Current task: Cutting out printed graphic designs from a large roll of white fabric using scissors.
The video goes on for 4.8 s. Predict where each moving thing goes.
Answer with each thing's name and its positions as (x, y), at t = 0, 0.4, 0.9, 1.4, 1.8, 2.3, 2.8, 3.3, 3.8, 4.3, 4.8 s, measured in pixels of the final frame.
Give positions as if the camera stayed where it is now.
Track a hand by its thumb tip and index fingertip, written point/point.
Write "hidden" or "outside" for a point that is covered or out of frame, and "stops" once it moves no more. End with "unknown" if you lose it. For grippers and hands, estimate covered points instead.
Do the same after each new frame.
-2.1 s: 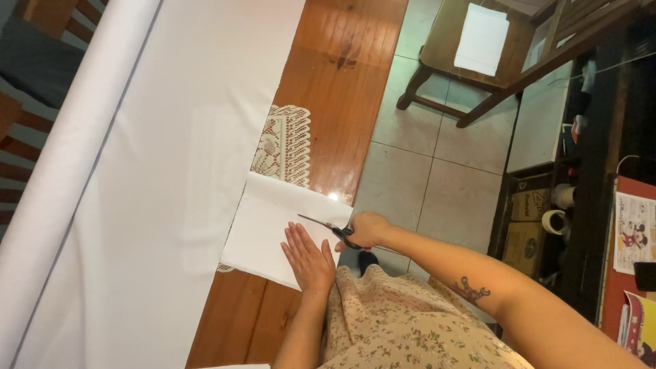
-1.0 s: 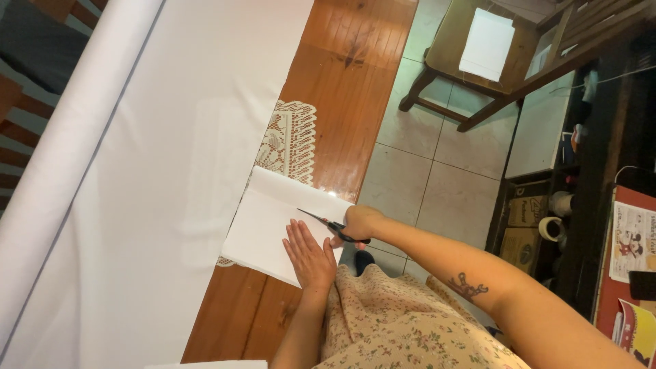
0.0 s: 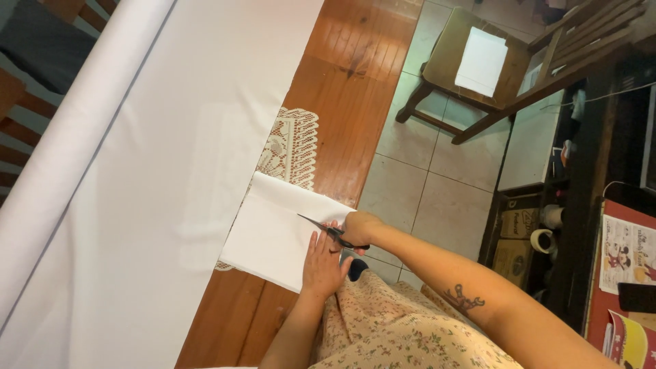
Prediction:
black and red scissors: (332, 233) (325, 228) (315, 224) (309, 221) (301, 218) (293, 215) (287, 215) (281, 214) (271, 208) (263, 203) (276, 208)
right hand: (342, 238)/(350, 248) (331, 233)/(343, 245) (324, 237)/(335, 242) (305, 242)/(335, 241) (296, 240)/(327, 237) (293, 233)/(319, 234) (285, 235)/(311, 234) (279, 233)/(307, 232) (266, 230)/(296, 226) (262, 224)/(289, 221) (287, 223)/(305, 218)

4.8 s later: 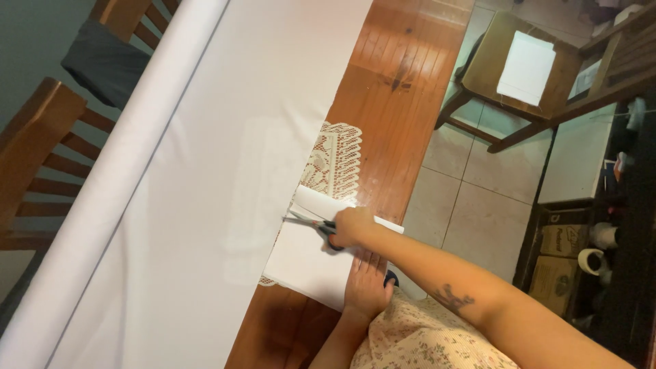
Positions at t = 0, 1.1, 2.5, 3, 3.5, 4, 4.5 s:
black and red scissors: (320, 225) (371, 182) stops
folded white fabric piece: (316, 255) (307, 285) (315, 310) (309, 306) (305, 301) stops
left hand: (392, 281)/(381, 250) (352, 292)/(327, 273) (293, 347)/(290, 341) (291, 346)/(290, 362) outside outside outside
right hand: (330, 240)/(347, 236) (390, 212)/(383, 209) (325, 245)/(341, 248) (322, 239)/(328, 234) (338, 252)/(336, 244) (357, 283)/(353, 278) (365, 280)/(363, 275)

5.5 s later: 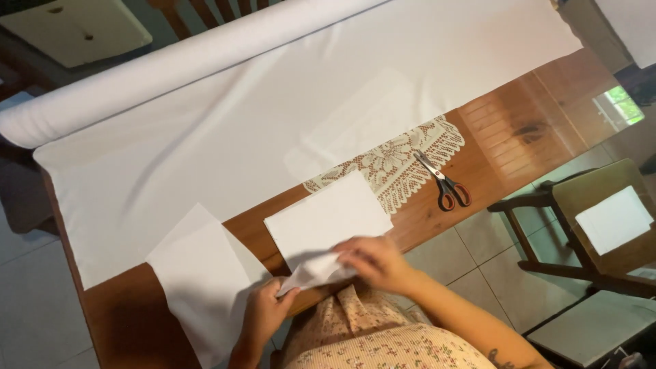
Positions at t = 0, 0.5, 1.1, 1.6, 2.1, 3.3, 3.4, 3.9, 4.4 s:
white fabric rectangle: (320, 269) (321, 227) (320, 222) (320, 222) (320, 222) hidden hidden hidden hidden
white fabric rectangle: (210, 275) (210, 275) (204, 265) (200, 270) (300, 285) (327, 223) (327, 224) (327, 217) (327, 217)
white fabric rectangle: hidden hidden hidden hidden (197, 288) (197, 288) (197, 288) (196, 290) (242, 284)
left hand: (297, 290)/(290, 287) (283, 242)/(270, 235) (248, 258)/(226, 252) (244, 266)/(243, 268) (283, 290)/(296, 287) (277, 233)/(267, 231) (277, 233)/(266, 230) (226, 274)/(222, 269) (276, 282)/(275, 278)
right hand: (342, 257)/(335, 253) (361, 213)/(369, 197) (364, 211)/(366, 201) (346, 240)/(343, 233) (319, 269)/(320, 262) (368, 202)/(370, 190) (368, 201)/(370, 190) (345, 224)/(344, 220) (255, 250)/(268, 244)

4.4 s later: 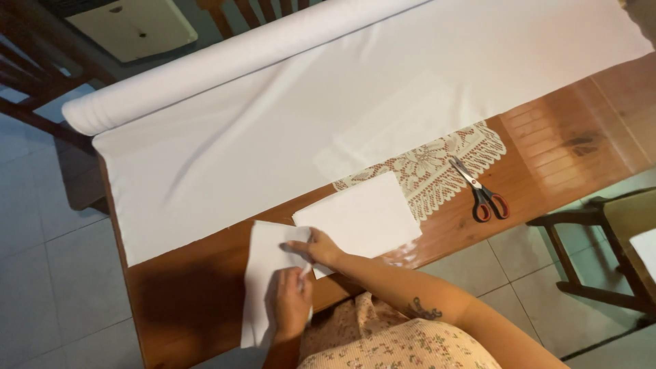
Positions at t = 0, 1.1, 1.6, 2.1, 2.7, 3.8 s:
white fabric rectangle: (271, 277) (373, 278) (410, 268) (419, 273) (359, 233) (350, 228)
left hand: (302, 278)/(302, 274) (333, 271)/(324, 244) (385, 274)/(365, 265) (362, 268)/(364, 267) (315, 238)/(305, 242) (305, 232)/(299, 248)
right hand: (285, 245)/(297, 240) (395, 278)/(379, 265) (438, 266)/(422, 258) (461, 287)/(441, 265) (405, 207)/(415, 217) (392, 202)/(402, 204)

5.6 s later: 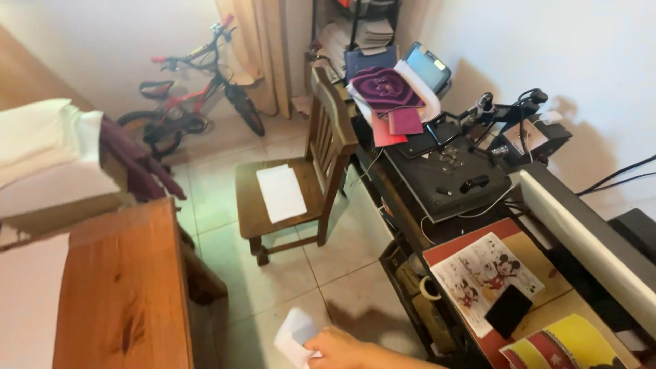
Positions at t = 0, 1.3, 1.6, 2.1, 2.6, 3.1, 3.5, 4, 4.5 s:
white fabric rectangle: (297, 336) (275, 185) (279, 177) stops
stack of printed pads with purple heart design: (385, 92) (385, 92) (385, 92) (385, 92) (384, 93) (393, 87) (392, 76) (391, 80) (390, 86)
bunch of white fabric pieces with printed designs: hidden hidden hidden hidden hidden (361, 88) (372, 98) (365, 85) (368, 100)
right hand: (312, 363)/(321, 359) (288, 226)/(288, 227) (299, 266)/(301, 268) (340, 209)/(344, 211) (366, 118)/(368, 106) (384, 93)/(386, 75) (403, 85)/(407, 74) (398, 87)/(402, 75) (390, 100)/(390, 82)

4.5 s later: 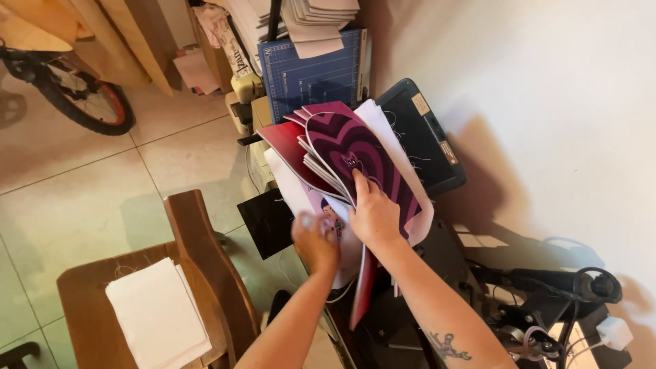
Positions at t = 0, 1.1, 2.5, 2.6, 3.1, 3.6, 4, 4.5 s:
stack of printed pads with purple heart design: (354, 164) (349, 149) (350, 149) (350, 148) (348, 148) (354, 152) (355, 155) (354, 149)
bunch of white fabric pieces with printed designs: (313, 205) (334, 196) (337, 201) (337, 200) (335, 199) (330, 199) (332, 203) (337, 199)
left hand: (328, 230)/(325, 219) (331, 234)/(330, 223) (355, 241)/(346, 215) (326, 230)/(318, 210) (330, 219)/(330, 229) (349, 214)/(349, 220) (358, 208)/(361, 213) (351, 212)/(353, 210)
right hand: (353, 210)/(356, 171) (365, 190)/(382, 162) (367, 194)/(386, 167) (367, 194)/(385, 168) (366, 193)/(385, 166) (354, 213)/(379, 155) (363, 212)/(370, 161) (365, 220)/(384, 151)

